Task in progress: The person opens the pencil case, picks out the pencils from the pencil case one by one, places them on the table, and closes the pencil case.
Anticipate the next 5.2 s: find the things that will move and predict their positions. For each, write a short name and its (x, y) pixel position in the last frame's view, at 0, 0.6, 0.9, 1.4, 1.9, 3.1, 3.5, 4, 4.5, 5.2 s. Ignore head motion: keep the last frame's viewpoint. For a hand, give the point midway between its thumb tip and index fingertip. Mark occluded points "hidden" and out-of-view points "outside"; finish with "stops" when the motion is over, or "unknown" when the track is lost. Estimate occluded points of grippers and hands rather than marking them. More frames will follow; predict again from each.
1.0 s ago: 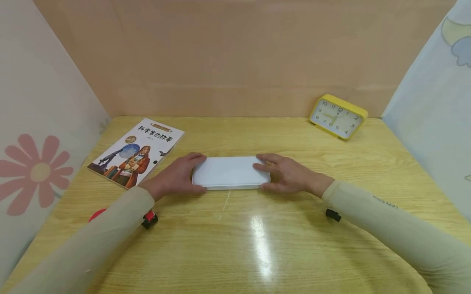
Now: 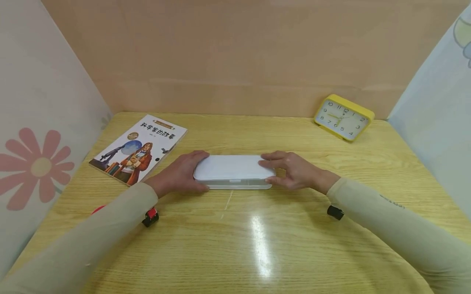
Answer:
white plastic pencil case: (233, 172) (233, 172) (233, 169) (233, 161) stops
yellow striped pencil: hidden hidden hidden hidden hidden hidden hidden (235, 166) (257, 167) (292, 159)
left hand: (211, 173) (208, 169) (204, 165) (202, 160) (207, 161) unknown
right hand: (267, 173) (268, 167) (270, 154) (271, 146) (271, 152) (261, 174) (261, 174) (268, 171) (289, 168) (331, 161)

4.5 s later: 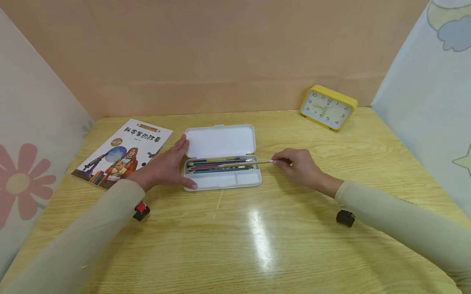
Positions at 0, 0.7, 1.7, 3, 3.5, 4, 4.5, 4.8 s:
yellow striped pencil: (246, 164) (281, 153) (293, 154) stops
right hand: (278, 163) (317, 153) (320, 152) (274, 156) (256, 164) stops

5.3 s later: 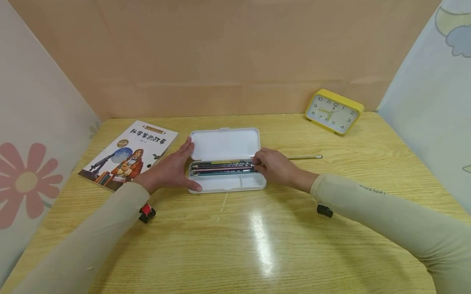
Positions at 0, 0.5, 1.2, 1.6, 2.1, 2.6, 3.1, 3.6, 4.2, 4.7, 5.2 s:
black striped pencil: (224, 167) (226, 167) (237, 168) (259, 167) (284, 166) (304, 163) stops
right hand: (258, 168) (260, 167) (272, 167) (291, 167) (313, 166) (332, 165) (330, 164) (331, 163) (331, 159) (295, 168) (266, 170)

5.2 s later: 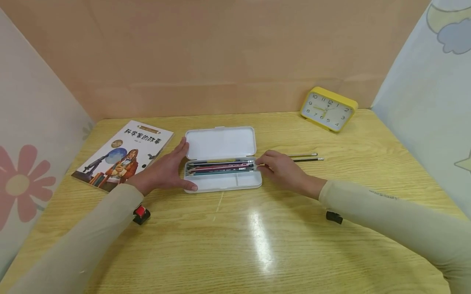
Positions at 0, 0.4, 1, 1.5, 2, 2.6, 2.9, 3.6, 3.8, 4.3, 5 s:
red striped pencil: hidden hidden (222, 166) (221, 166) (222, 166) (223, 166) (226, 167) (244, 171) (252, 172) (272, 170) (295, 165)
right hand: (262, 168) (256, 166) (255, 168) (254, 168) (255, 167) (258, 167) (262, 167) (280, 174) (288, 174) (311, 171) (330, 166)

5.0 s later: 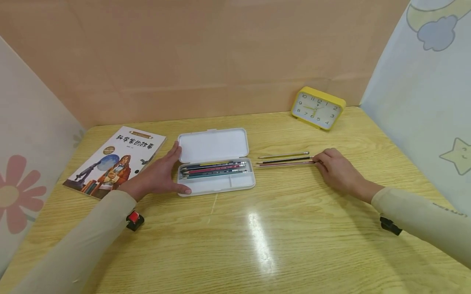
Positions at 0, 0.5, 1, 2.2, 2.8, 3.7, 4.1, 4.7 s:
right hand: (321, 164) (321, 163) (321, 164) (296, 170) (258, 176) (246, 173) stops

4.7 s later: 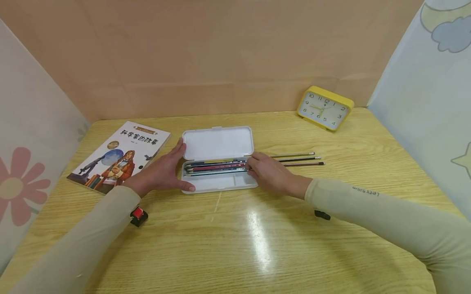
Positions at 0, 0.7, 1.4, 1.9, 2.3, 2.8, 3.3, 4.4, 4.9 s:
teal striped pencil: (219, 171) (228, 174) (261, 181) (284, 176) (294, 171) stops
right hand: (251, 172) (263, 174) (299, 178) (322, 176) (333, 172) (331, 172) (329, 172) (322, 172) (280, 179)

